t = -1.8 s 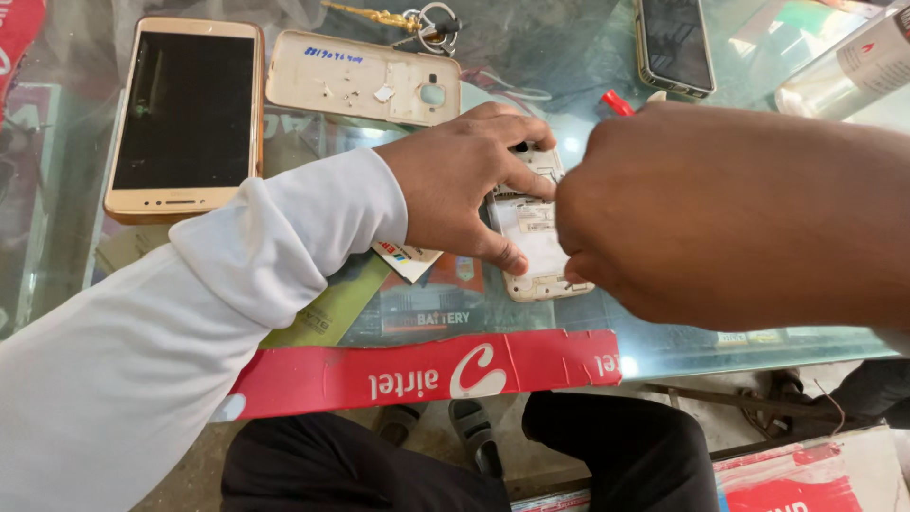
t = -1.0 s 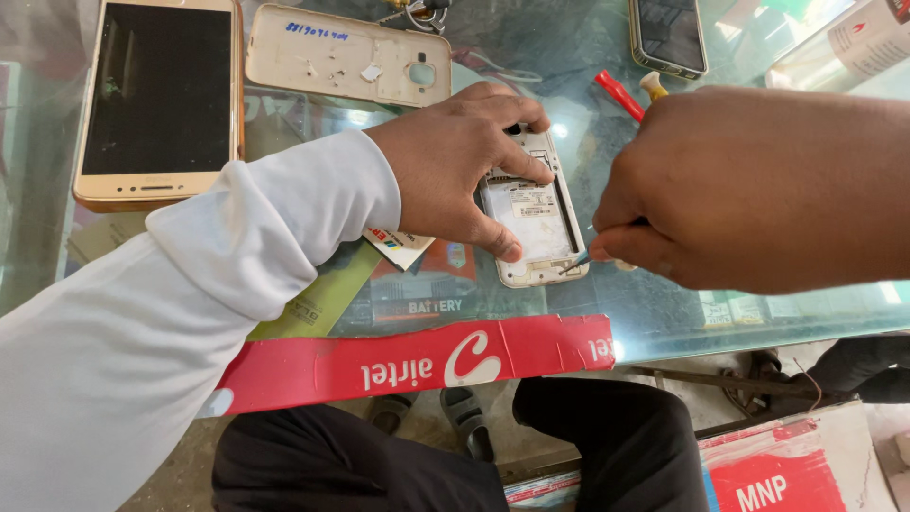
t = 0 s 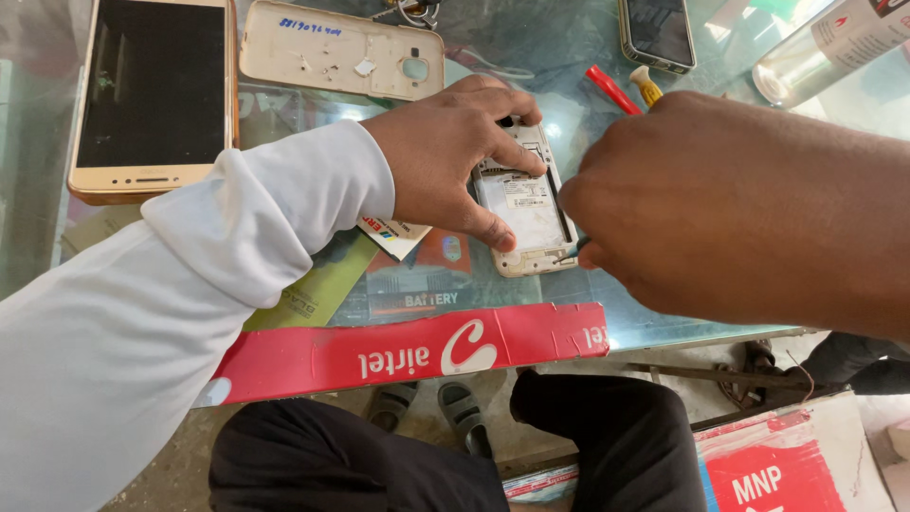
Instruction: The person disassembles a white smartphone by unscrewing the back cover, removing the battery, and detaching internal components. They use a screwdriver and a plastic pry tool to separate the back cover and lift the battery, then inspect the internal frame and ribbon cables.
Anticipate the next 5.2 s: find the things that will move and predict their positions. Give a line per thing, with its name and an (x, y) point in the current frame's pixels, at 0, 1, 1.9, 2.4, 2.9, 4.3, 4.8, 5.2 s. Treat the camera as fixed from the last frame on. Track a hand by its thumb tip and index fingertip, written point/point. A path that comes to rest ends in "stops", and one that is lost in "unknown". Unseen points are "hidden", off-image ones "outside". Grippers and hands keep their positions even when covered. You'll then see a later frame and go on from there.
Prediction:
black and teal precision screwdriver: (577, 249) (593, 242) (627, 231) (645, 201) (638, 212) (642, 219) (632, 209) (627, 205)
left hand: (501, 250)/(536, 170) (500, 248)/(536, 170) (495, 249)/(532, 169) (492, 246)/(529, 170) (483, 250)/(520, 171) (480, 255)/(519, 179) stops
right hand: (658, 262)/(720, 236) (644, 225)/(642, 202) (621, 258)/(620, 228) (629, 218)/(670, 135) (590, 246)/(721, 164) (582, 254)/(705, 184) (601, 249)/(702, 172) (599, 252)/(701, 167)

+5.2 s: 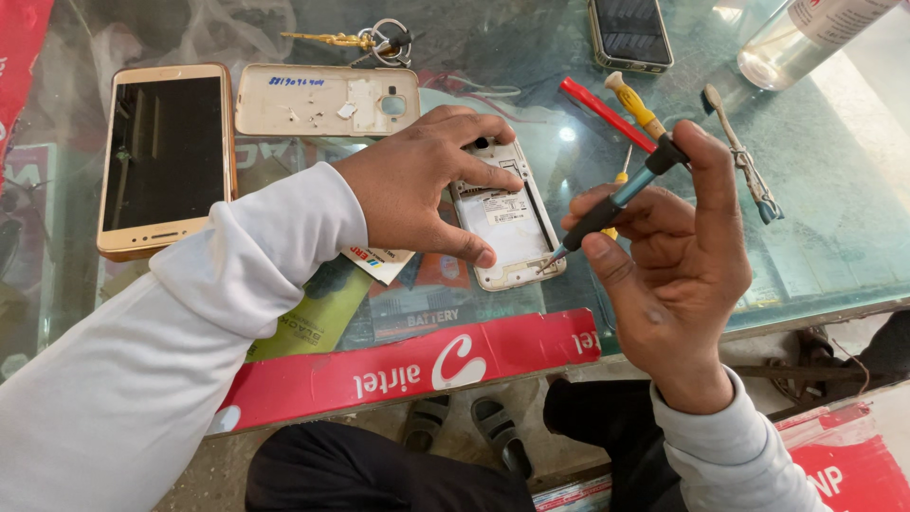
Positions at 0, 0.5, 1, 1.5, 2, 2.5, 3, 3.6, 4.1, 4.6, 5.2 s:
black and teal precision screwdriver: (617, 199) (616, 201) (612, 202) (615, 201) (617, 198) (615, 205) (617, 202) (617, 201) (622, 201) (650, 193) (659, 195)
left hand: (484, 267)/(514, 187) (483, 267)/(514, 187) (482, 266)/(513, 188) (485, 265)/(515, 186) (484, 266)/(514, 187) (483, 263)/(513, 187) (484, 264)/(515, 185) (483, 263)/(514, 186) (484, 263)/(515, 185) (501, 246)/(531, 195) (532, 280)/(522, 276)
right hand: (593, 250)/(689, 152) (571, 244)/(683, 138) (571, 249)/(680, 137) (569, 248)/(685, 134) (573, 239)/(690, 132) (565, 239)/(689, 138) (574, 243)/(689, 140) (568, 238)/(689, 134) (576, 234)/(694, 137) (625, 217)/(745, 138) (635, 212)/(750, 139)

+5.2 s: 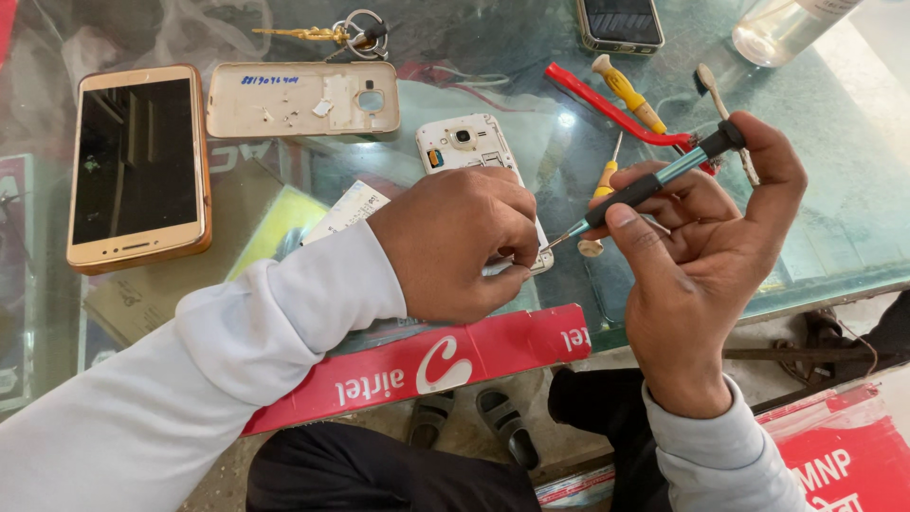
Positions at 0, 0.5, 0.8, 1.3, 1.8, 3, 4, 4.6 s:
black and teal precision screwdriver: (646, 185) (651, 186) (655, 188) (675, 195) (672, 199) (626, 206) (616, 206) (615, 197)
left hand: (517, 276)/(507, 272) (536, 267)/(518, 255) (513, 278)/(512, 269) (531, 289)/(514, 260) (541, 280)/(519, 257) (455, 237)/(458, 199) stops
right hand: (621, 203)/(739, 124) (624, 204)/(739, 137) (628, 202)/(747, 140) (649, 207)/(773, 156) (650, 211)/(773, 159) (584, 229)/(716, 154) (570, 234)/(701, 147) (566, 240)/(699, 141)

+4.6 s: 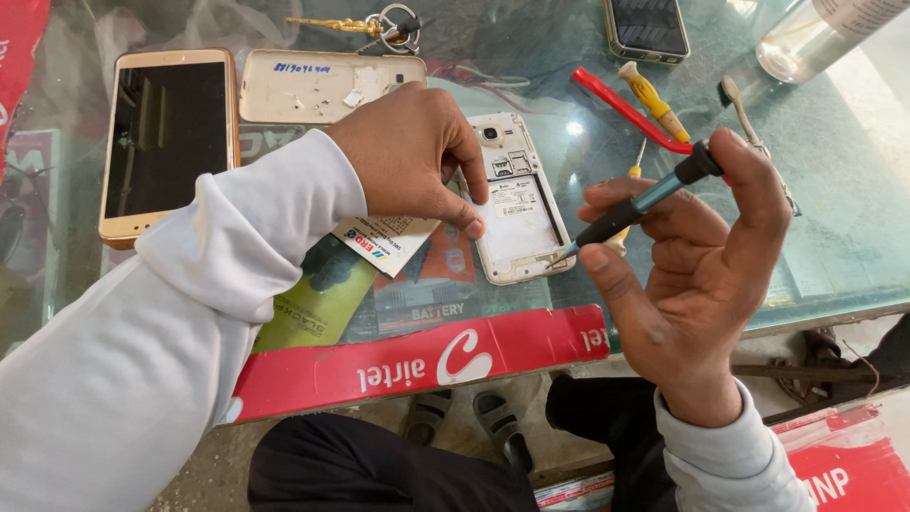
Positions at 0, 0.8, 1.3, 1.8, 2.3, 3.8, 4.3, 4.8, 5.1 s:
black and teal precision screwdriver: (636, 205) (650, 210) (652, 210) (653, 214) (651, 215) (656, 218) (664, 214) (690, 209) (690, 208)
left hand: (472, 234)/(474, 196) (472, 235)/(474, 195) (472, 235)/(471, 197) (469, 235)/(471, 197) (469, 234)/(471, 198) (468, 235)/(470, 197) (470, 230)/(470, 197) (540, 271)/(548, 267) (537, 268)/(541, 267)
right hand: (584, 244)/(722, 154) (616, 235)/(739, 158) (618, 232)/(740, 164) (617, 235)/(738, 164) (614, 232)/(732, 166) (618, 233)/(734, 173) (626, 226)/(749, 180) (657, 224)/(785, 185) (655, 225)/(784, 179)

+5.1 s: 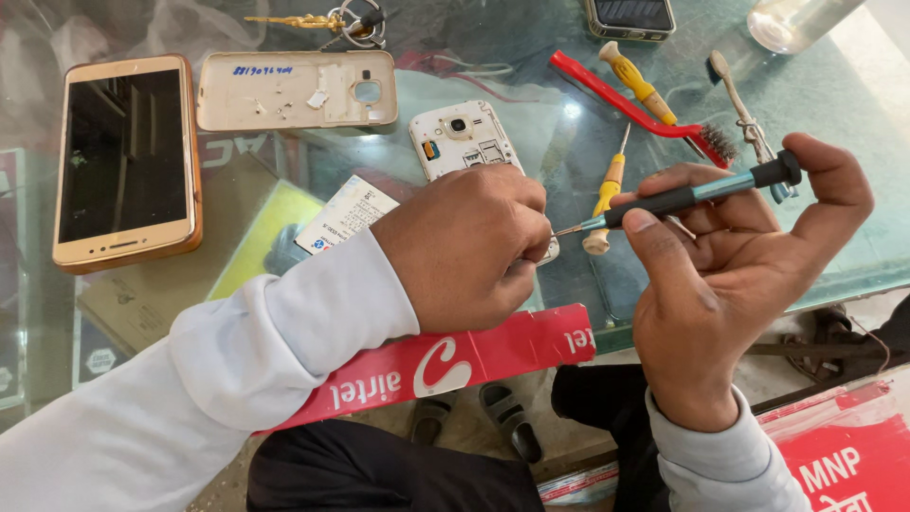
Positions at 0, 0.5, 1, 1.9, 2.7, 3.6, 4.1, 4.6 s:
black and teal precision screwdriver: (680, 198) (683, 198) (694, 198) (638, 190) (618, 195) (621, 193) (654, 200) (640, 199)
left hand: (521, 269)/(526, 268) (530, 272)/(513, 254) (550, 262)/(532, 233) (448, 201)/(411, 154) (451, 210)/(412, 168) (449, 212)/(410, 172) (449, 210)/(408, 173) (450, 213)/(439, 163)
right hand: (644, 218)/(779, 163) (647, 218)/(783, 164) (654, 211)/(797, 161) (591, 222)/(733, 149) (576, 232)/(705, 151) (565, 233)/(706, 140) (614, 221)/(751, 151) (600, 223)/(728, 155)

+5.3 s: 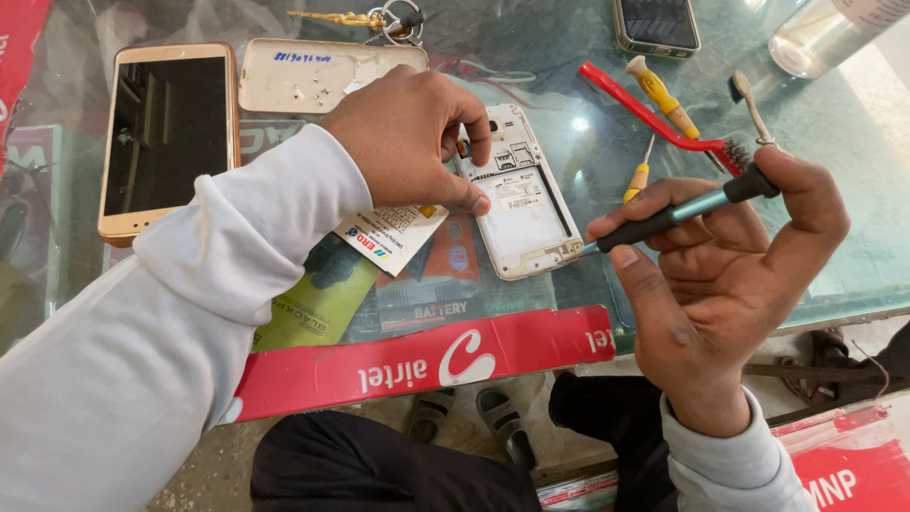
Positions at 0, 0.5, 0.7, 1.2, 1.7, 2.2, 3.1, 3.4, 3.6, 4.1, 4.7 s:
black and teal precision screwdriver: (671, 215) (672, 214) (670, 215) (671, 219) (718, 205) (717, 202) (718, 202) (719, 199) (715, 200) (723, 201) (723, 202)
left hand: (477, 216)/(468, 165) (476, 214)/(466, 168) (477, 214)/(468, 167) (475, 215)/(467, 167) (526, 225)/(534, 213) (550, 267)/(543, 263) (553, 266)/(541, 246) (555, 248)/(544, 241) (540, 269)/(542, 256) (561, 291)/(547, 244) (406, 68)/(392, 68)
right hand: (624, 238)/(758, 174) (625, 235)/(759, 177) (624, 230)/(753, 178) (626, 235)/(755, 183) (666, 225)/(830, 173) (670, 225)/(834, 166) (672, 226)/(830, 170) (670, 218)/(829, 169) (671, 223)/(825, 170) (674, 220)/(834, 169) (672, 208)/(832, 158)

